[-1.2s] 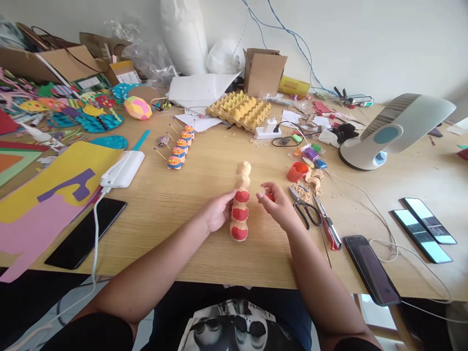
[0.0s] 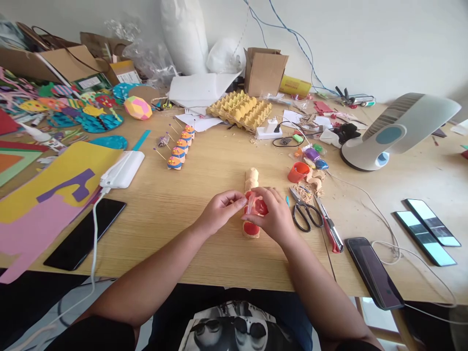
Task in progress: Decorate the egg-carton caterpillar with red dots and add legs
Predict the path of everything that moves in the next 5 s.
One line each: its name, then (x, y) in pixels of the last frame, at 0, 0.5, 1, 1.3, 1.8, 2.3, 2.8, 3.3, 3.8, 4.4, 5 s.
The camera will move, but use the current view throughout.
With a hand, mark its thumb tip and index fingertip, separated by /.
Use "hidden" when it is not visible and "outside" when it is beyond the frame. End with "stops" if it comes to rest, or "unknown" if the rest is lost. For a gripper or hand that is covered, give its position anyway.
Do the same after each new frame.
small plastic bag of red clay: (257, 206) (255, 207) (253, 209) (252, 205) (250, 204) (255, 207) (254, 208) (253, 208) (253, 204) (272, 203) (290, 202)
left hand: (246, 199)/(247, 204) (246, 199)/(248, 205) (246, 201)/(243, 206) (245, 203)/(243, 208) (242, 202)/(242, 209) (239, 197)/(238, 202) (245, 207)/(250, 199) (242, 203)/(244, 203) (245, 202)/(235, 183) (245, 202)/(237, 183) (227, 183)/(251, 194)
right hand: (242, 213)/(250, 191) (239, 216)/(245, 188) (241, 214)/(243, 197) (244, 216)/(250, 213) (255, 205)/(250, 212) (245, 213)/(253, 199) (246, 214)/(251, 205) (243, 216)/(247, 208) (252, 206)/(255, 202) (261, 196)/(262, 203) (250, 202)/(248, 193)

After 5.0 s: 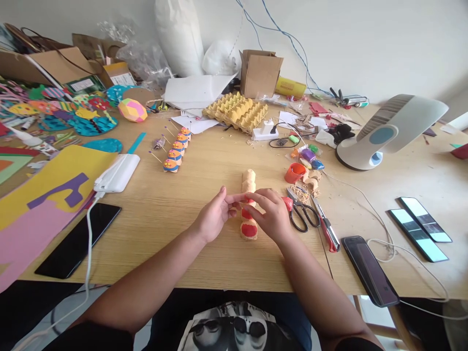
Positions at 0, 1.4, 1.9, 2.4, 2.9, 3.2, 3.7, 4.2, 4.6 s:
left hand: (223, 186)/(248, 196) (245, 206)/(244, 209) (236, 193)/(236, 193) (243, 198)/(243, 199) (240, 201)/(242, 201) (240, 207)/(246, 205) (239, 208)/(248, 195) (236, 200)/(245, 188) (240, 198)/(247, 205)
right hand: (247, 204)/(244, 195) (245, 208)/(247, 208) (267, 186)/(268, 190) (257, 191)/(258, 196) (263, 188)/(263, 197) (263, 191)/(261, 198) (262, 192)/(261, 200) (265, 191)/(264, 197) (257, 196)/(256, 202)

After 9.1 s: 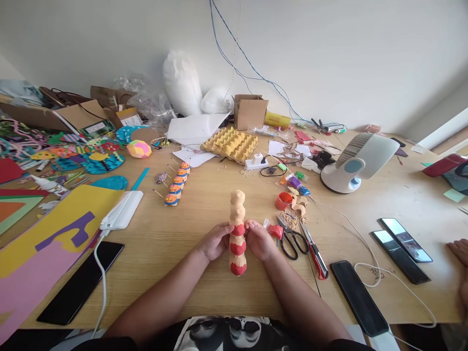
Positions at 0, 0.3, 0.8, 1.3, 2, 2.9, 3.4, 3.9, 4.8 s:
left hand: (234, 225)/(242, 229) (234, 226)/(239, 230) (233, 224)/(239, 229) (230, 217)/(243, 224) (235, 222)/(240, 226) (238, 231)/(240, 229) (233, 223)/(242, 227) (233, 222)/(241, 226) (233, 218)/(239, 224)

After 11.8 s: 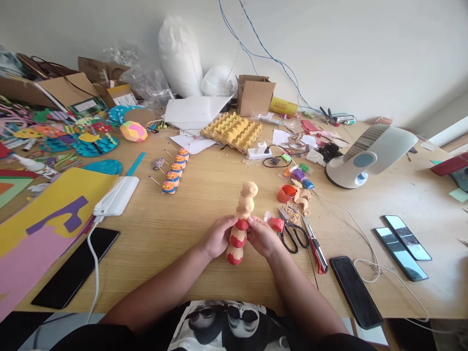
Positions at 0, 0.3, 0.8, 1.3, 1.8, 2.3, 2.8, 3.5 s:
left hand: (237, 217)/(245, 222) (237, 221)/(241, 225) (236, 218)/(240, 227) (237, 218)/(238, 227) (237, 223)/(239, 227) (236, 213)/(243, 220) (232, 211)/(235, 216) (231, 209)/(234, 215)
right hand: (249, 217)/(246, 223) (246, 221)/(242, 224) (247, 221)/(243, 225) (244, 222)/(241, 226) (242, 224)/(239, 227) (247, 218)/(243, 223) (250, 222)/(257, 213) (255, 209)/(255, 210)

